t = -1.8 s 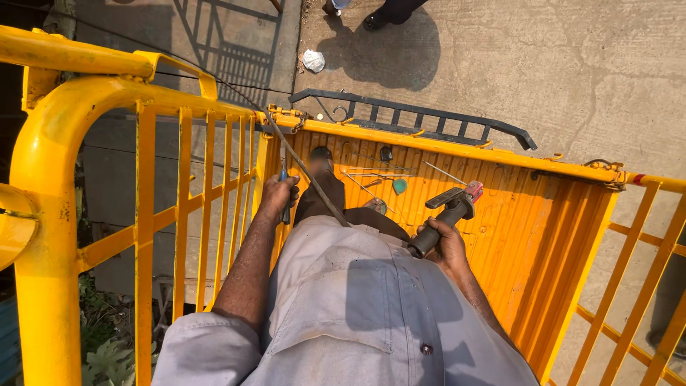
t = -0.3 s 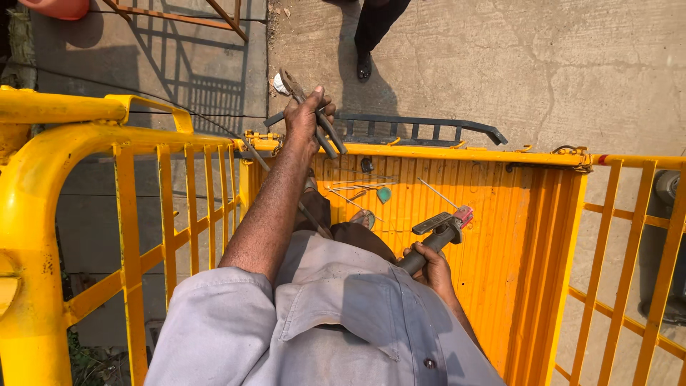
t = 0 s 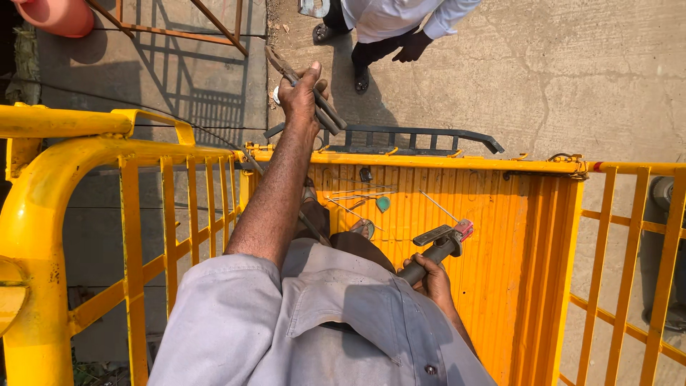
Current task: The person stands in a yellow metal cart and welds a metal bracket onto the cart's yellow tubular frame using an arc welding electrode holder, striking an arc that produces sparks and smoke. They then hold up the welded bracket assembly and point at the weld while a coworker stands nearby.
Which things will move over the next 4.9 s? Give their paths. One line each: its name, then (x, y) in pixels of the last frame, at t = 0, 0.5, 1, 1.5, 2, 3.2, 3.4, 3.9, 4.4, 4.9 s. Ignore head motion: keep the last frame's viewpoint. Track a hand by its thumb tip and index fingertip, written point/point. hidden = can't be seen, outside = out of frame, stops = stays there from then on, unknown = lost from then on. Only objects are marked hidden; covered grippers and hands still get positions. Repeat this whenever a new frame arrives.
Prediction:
metal pliers: (303, 89) (283, 91) (291, 233) (284, 274) (300, 244) (264, 207) (286, 248) (347, 297) (322, 270) (327, 285)
welding electrode holder with red tip and cable: (437, 252) (438, 239) (419, 195) (422, 220) (427, 255) (396, 309) (412, 309) (474, 344) (452, 352) (464, 326)
silver L-shaped bracket with a hole: (313, 6) (286, 59) (307, 219) (297, 260) (317, 242) (280, 200) (303, 242) (361, 289) (329, 254) (338, 284)
left hand: (319, 54)/(305, 59) (290, 65)/(287, 63) (300, 226)/(297, 214) (297, 271)/(293, 256) (312, 254)/(317, 233) (282, 199)/(285, 196) (297, 246)/(299, 236) (359, 293)/(369, 279) (333, 251)/(336, 250) (341, 280)/(342, 279)
right hand: (417, 253)/(415, 253) (419, 244)/(417, 246) (404, 210)/(406, 197) (404, 237)/(406, 225) (411, 254)/(406, 253) (380, 308)/(378, 304) (402, 316)/(404, 308) (469, 368)/(469, 345) (440, 374)/(452, 353) (446, 356)/(474, 336)

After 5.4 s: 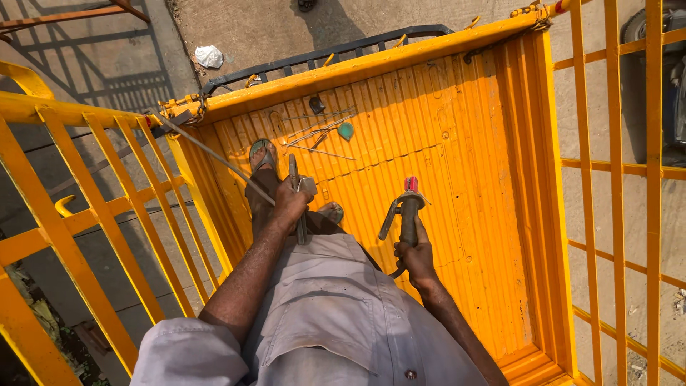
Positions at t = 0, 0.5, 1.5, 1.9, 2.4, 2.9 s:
metal pliers: (297, 196) (321, 212) (328, 190) (320, 189) (317, 181) (317, 176)
welding electrode holder with red tip and cable: (408, 218) (395, 225) (381, 178) (379, 165) (375, 170) (375, 170)
silver L-shaped bracket with a hole: (307, 187) (332, 211) (334, 189) (325, 188) (323, 181) (323, 176)
left hand: (312, 192)/(310, 181) (336, 197)/(336, 196) (342, 188)/(336, 189) (332, 188)/(324, 190) (331, 182)/(322, 183) (329, 177)/(321, 179)
right hand: (397, 245)/(414, 216) (376, 235)/(385, 214) (361, 169)/(377, 154) (356, 157)/(373, 143) unknown

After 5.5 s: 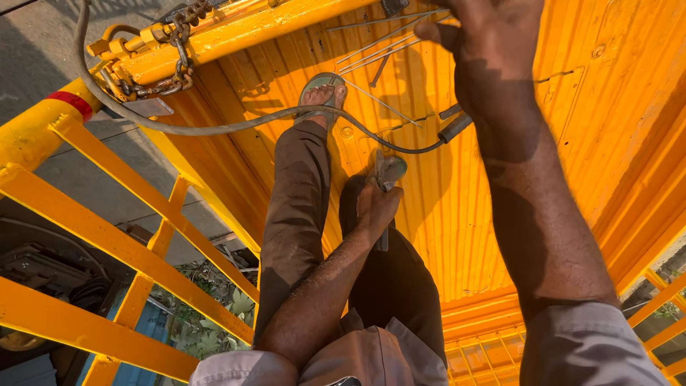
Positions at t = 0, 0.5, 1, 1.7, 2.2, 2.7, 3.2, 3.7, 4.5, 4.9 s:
metal pliers: (382, 191) (396, 216) (466, 339) outside hidden outside outside outside outside outside
silver L-shaped bracket with a hole: (390, 187) (407, 225) (490, 337) outside hidden hidden hidden hidden hidden hidden
left hand: (400, 186)/(385, 168) (429, 216)/(423, 210) (495, 347)/(507, 314) outside unknown

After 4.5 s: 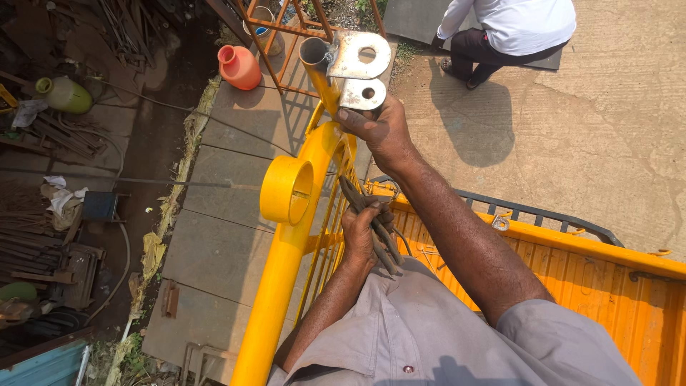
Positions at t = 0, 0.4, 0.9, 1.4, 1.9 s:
right hand: (342, 112)/(345, 96) (338, 113)/(347, 95) (336, 115)/(340, 100) (333, 119)/(339, 98) (332, 121)/(338, 100)

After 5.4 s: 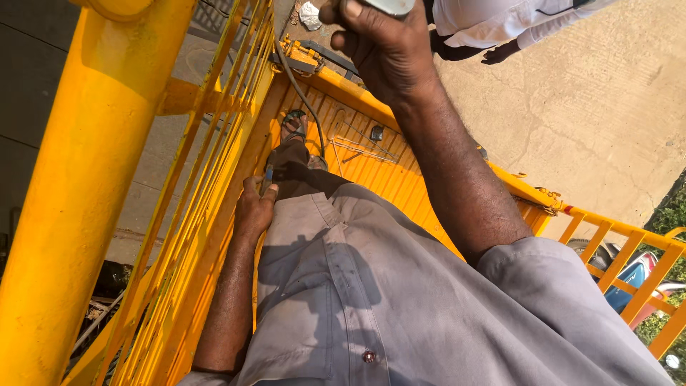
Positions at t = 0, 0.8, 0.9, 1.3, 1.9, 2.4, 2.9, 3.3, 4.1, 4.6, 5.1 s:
metal pliers: (267, 177) (296, 176) (296, 181) (282, 200) (308, 202) (335, 202) (357, 196) (337, 214) (336, 196) (330, 189) (321, 153)
silver L-shaped bracket with a hole: (388, 5) (315, 179) (313, 183) (287, 193) (259, 215) (284, 164) (308, 143) (299, 163) (284, 164) (310, 131) (312, 50)
left hand: (278, 183)/(263, 175) (317, 206)/(304, 189) (308, 205)/(303, 193) (281, 201)/(291, 204) (258, 216)/(255, 227) (277, 161)/(275, 153) (296, 145)/(293, 139) (290, 163)/(285, 162) (278, 166)/(278, 163) (303, 138)/(303, 141) (296, 74)/(277, 93)
right hand: (332, 47)/outside (305, 201)/(302, 189) (304, 202)/(302, 188) (291, 209)/(282, 215) (298, 215)/(301, 212) (335, 231)/(334, 222) (370, 231)/(364, 222) (348, 243)/(343, 236) (327, 199)/(330, 204) (331, 203)/(335, 203) (340, 173)/(336, 164)

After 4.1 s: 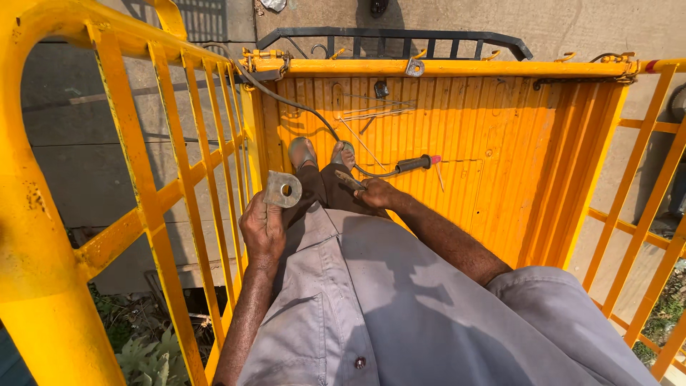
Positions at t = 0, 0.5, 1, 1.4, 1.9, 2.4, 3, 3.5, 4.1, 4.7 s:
metal pliers: (354, 184) (346, 179) (312, 161) (288, 138) (330, 176) (343, 170) stops
silver L-shaped bracket with a hole: (282, 190) (284, 157) (229, 103) (221, 61) outside outside outside outside outside outside
left hand: (277, 196)/(277, 191) (279, 168)/(284, 167) (228, 131)/(222, 156) (201, 82)/(176, 66) outside outside outside outside outside outside
right hand: (345, 193)/(352, 193) (351, 193)/(357, 190) (337, 173)/(332, 163) (309, 137)/(307, 126) (347, 174)/(345, 167) (359, 174)/(360, 165) (360, 175)/(362, 167) (359, 175)/(362, 166) (358, 176)/(360, 168) (356, 179)/(357, 170)

